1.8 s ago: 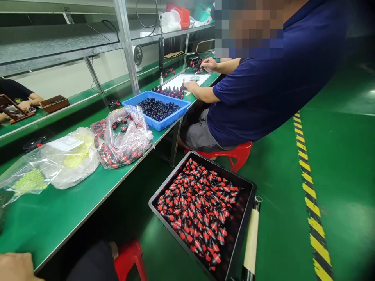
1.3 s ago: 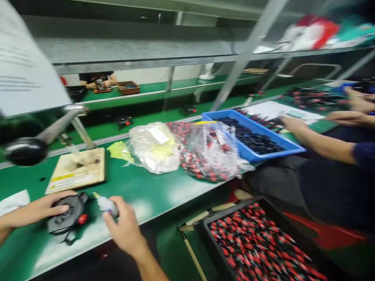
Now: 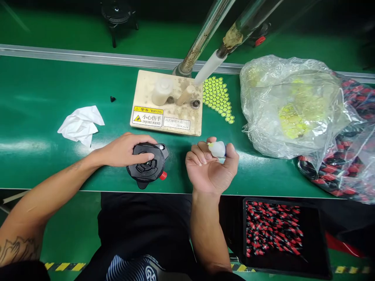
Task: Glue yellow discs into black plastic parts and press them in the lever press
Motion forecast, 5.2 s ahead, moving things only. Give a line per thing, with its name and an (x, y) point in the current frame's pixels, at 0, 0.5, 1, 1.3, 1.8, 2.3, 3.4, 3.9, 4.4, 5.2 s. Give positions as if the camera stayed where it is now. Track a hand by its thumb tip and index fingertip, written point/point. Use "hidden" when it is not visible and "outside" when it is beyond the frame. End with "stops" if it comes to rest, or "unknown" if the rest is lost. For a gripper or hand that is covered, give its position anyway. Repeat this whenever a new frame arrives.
white glue bottle with blue label: (217, 149) (223, 174) (204, 180) (202, 178) (204, 177) (206, 177) (207, 172) (232, 187) (233, 187) (220, 192)
left hand: (154, 155)/(157, 147) (154, 155)/(157, 148) (154, 155)/(158, 148) (154, 155)/(158, 148) (154, 154)/(158, 148) (154, 154)/(157, 148) (153, 154)/(158, 147) (152, 159)/(160, 148) stops
right hand: (233, 142)/(215, 141) (215, 163)/(206, 156) (182, 168)/(192, 159) (182, 166)/(192, 158) (180, 167)/(194, 160) (182, 165)/(195, 161) (191, 163)/(194, 153) (214, 176)/(211, 162) (210, 174)/(205, 162) (190, 175)/(194, 167)

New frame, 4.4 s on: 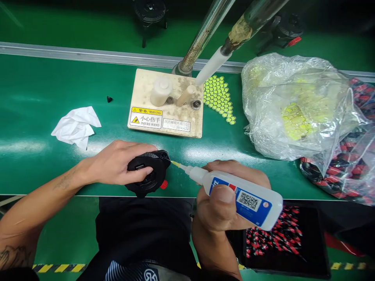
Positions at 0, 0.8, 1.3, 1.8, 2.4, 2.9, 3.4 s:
black plastic part with red knob: (148, 172) (148, 171) (147, 169) (148, 170) (144, 165) (147, 163) (148, 162)
white glue bottle with blue label: (239, 198) (222, 204) (198, 199) (223, 182) (237, 172) (278, 173) (281, 178)
left hand: (150, 168)/(160, 152) (151, 166)/(158, 153) (151, 164)/(156, 153) (150, 163)/(156, 152) (149, 154)/(152, 144) (152, 147)/(152, 142) (152, 153)/(152, 141)
right hand: (213, 183)/(207, 168) (191, 183)/(195, 174) (167, 178)/(175, 169) unknown

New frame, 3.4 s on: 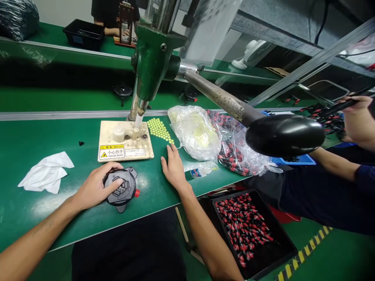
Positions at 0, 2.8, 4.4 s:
black plastic part with red knob: (121, 187) (124, 186) (125, 130)
small yellow disc: (172, 144) (141, 180) hidden
left hand: (122, 178)/(122, 170) (125, 189)/(111, 168) (130, 135)/(127, 120)
right hand: (163, 159)/(165, 149) (139, 200)/(133, 200) unknown

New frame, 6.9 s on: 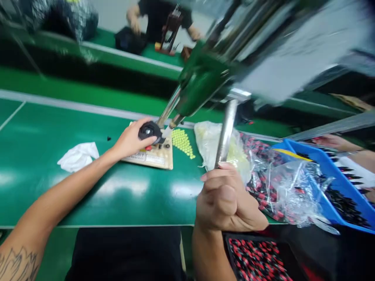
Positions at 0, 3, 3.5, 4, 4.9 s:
black plastic part with red knob: (151, 133) (135, 98) stops
black plastic part with red knob: hidden hidden (211, 159) (142, 182) (130, 185)
metal press lever with black knob: (224, 148) (293, 132) (293, 132) (293, 132) hidden
left hand: (154, 137)/(152, 119) (163, 230)/(165, 221) (156, 238)/(155, 234) unknown

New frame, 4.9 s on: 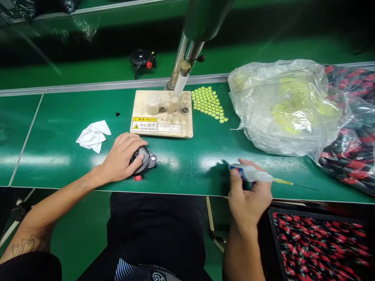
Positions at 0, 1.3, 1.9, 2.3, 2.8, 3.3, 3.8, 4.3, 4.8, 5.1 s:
black plastic part with red knob: (142, 161) (144, 169) stops
white glue bottle with blue label: (249, 173) (190, 153) (192, 154) (195, 156) (192, 162) (184, 164) (180, 169) (179, 170) (180, 171) (189, 179)
left hand: (143, 154)/(148, 147) (149, 160)/(154, 156) (149, 160)/(153, 156) (149, 160)/(153, 157) (148, 160)/(153, 158) (148, 160)/(154, 157) (148, 160)/(154, 157) (149, 160)/(154, 158) (149, 159)/(153, 157) (148, 162)/(151, 158)
right hand: (230, 167)/(234, 161) (201, 145)/(188, 148) (203, 144)/(193, 149) (212, 146)/(191, 150) (190, 153)/(186, 153) (178, 158)/(180, 154) (175, 163)/(176, 156) (171, 163)/(176, 155) (172, 163)/(177, 156) (182, 176)/(184, 163)

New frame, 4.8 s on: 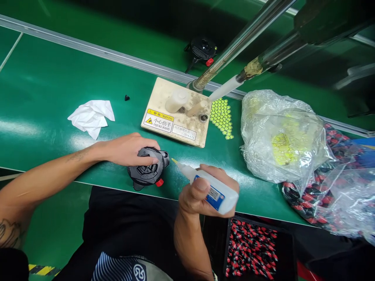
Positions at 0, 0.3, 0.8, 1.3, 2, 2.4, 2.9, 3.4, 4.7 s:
white glue bottle with blue label: (213, 191) (236, 209) (208, 190) (201, 192) (237, 209) (234, 207) (229, 179) (270, 190) (260, 191)
left hand: (157, 160)/(159, 156) (156, 163)/(157, 157) (156, 162)/(154, 159) (155, 163)/(155, 159) (156, 168)/(158, 163) (155, 169)/(160, 163) (158, 160)/(159, 155) (161, 151)/(160, 150) (160, 151)/(161, 152)
right hand: (198, 177)/(201, 168) (219, 201)/(212, 180) (193, 178)/(197, 169) (182, 175)/(186, 170) (218, 193)/(216, 179) (214, 193)/(211, 178) (225, 178)/(230, 167) (260, 187)/(285, 194) (194, 156)/(190, 153)

